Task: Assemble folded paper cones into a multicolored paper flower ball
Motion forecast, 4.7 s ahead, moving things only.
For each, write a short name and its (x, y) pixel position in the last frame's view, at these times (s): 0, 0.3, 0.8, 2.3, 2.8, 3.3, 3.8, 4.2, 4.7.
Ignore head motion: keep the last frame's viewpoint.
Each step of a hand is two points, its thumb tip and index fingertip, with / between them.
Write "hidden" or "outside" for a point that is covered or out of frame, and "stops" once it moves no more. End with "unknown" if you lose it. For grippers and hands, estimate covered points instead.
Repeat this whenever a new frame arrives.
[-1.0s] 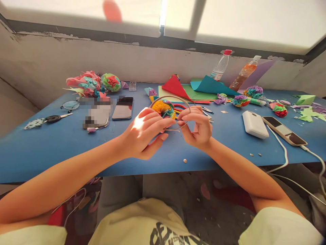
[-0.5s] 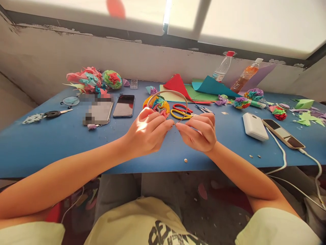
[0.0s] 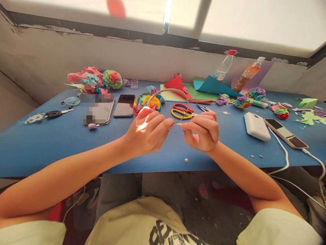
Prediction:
multicolored paper flower ball: (147, 108) (147, 108) (147, 108) (147, 108) (147, 108) (157, 114) (150, 118) (148, 123) (146, 124)
thin roll of tape: (168, 106) (160, 108) (160, 112) (144, 90) (190, 87) (197, 100) hidden hidden hidden
left hand: (169, 126)/(173, 125) (168, 126)/(171, 126) (169, 130)/(172, 128) (152, 103)/(149, 106) (150, 100)/(151, 83) (155, 109)/(158, 100) (154, 114)/(160, 102) (160, 120)/(163, 113) (159, 119)/(165, 114)
right hand: (184, 126)/(182, 129) (179, 131)/(182, 126) (175, 127)/(176, 126) (171, 126)/(175, 118) (189, 102)/(190, 84) (191, 103)/(193, 96) (174, 116)/(174, 109) (176, 115)/(179, 98) (176, 121)/(172, 112)

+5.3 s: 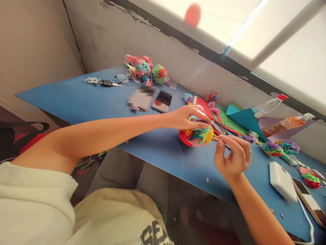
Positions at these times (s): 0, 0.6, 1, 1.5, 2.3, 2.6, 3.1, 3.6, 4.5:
left hand: (209, 127)/(213, 128) (211, 130)/(207, 123) (212, 133)/(206, 122) (210, 131)/(208, 124) (211, 132)/(212, 126) (211, 132)/(212, 125) (210, 131)/(212, 125) (209, 131)/(211, 124) (210, 131)/(210, 127)
right hand: (218, 142)/(221, 136) (214, 144)/(223, 138) (210, 141)/(210, 139) (207, 142)/(207, 138) (209, 142)/(204, 139) (207, 143)/(202, 141) (207, 141)/(204, 138) (210, 141)/(204, 137) (208, 138)/(210, 138)

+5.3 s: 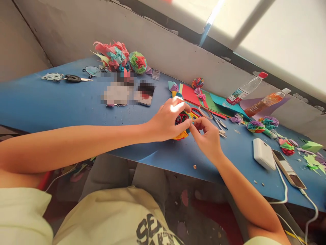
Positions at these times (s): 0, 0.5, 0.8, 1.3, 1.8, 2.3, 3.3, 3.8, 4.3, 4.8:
left hand: (189, 120)/(189, 115) (189, 117)/(188, 105) (191, 120)/(191, 109) (192, 125)/(194, 112) (192, 125)/(194, 113) (192, 125)/(194, 113) (192, 124)/(195, 114) (191, 121)/(192, 112) stops

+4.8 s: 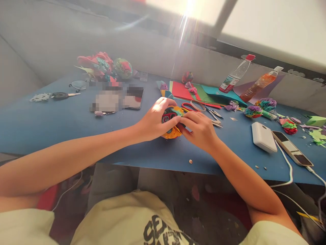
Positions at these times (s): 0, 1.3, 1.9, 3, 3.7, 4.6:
left hand: (179, 117)/(178, 109) (178, 117)/(178, 108) (175, 113)/(176, 107) (176, 115)/(175, 105) (173, 105)/(173, 100) (175, 111)/(179, 106)
right hand: (179, 123)/(177, 124) (181, 122)/(181, 125) (201, 104)/(202, 110) (179, 127)/(183, 128) (172, 130)/(177, 105) (173, 132)/(175, 108)

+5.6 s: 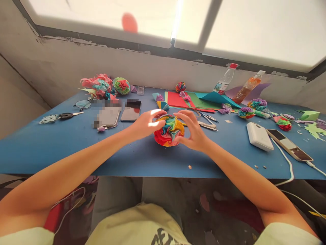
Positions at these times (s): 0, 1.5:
multicolored paper flower ball: (169, 131) (175, 136)
left hand: (166, 122)/(168, 116) (169, 130)/(178, 122)
right hand: (173, 141)/(173, 117) (176, 138)/(173, 126)

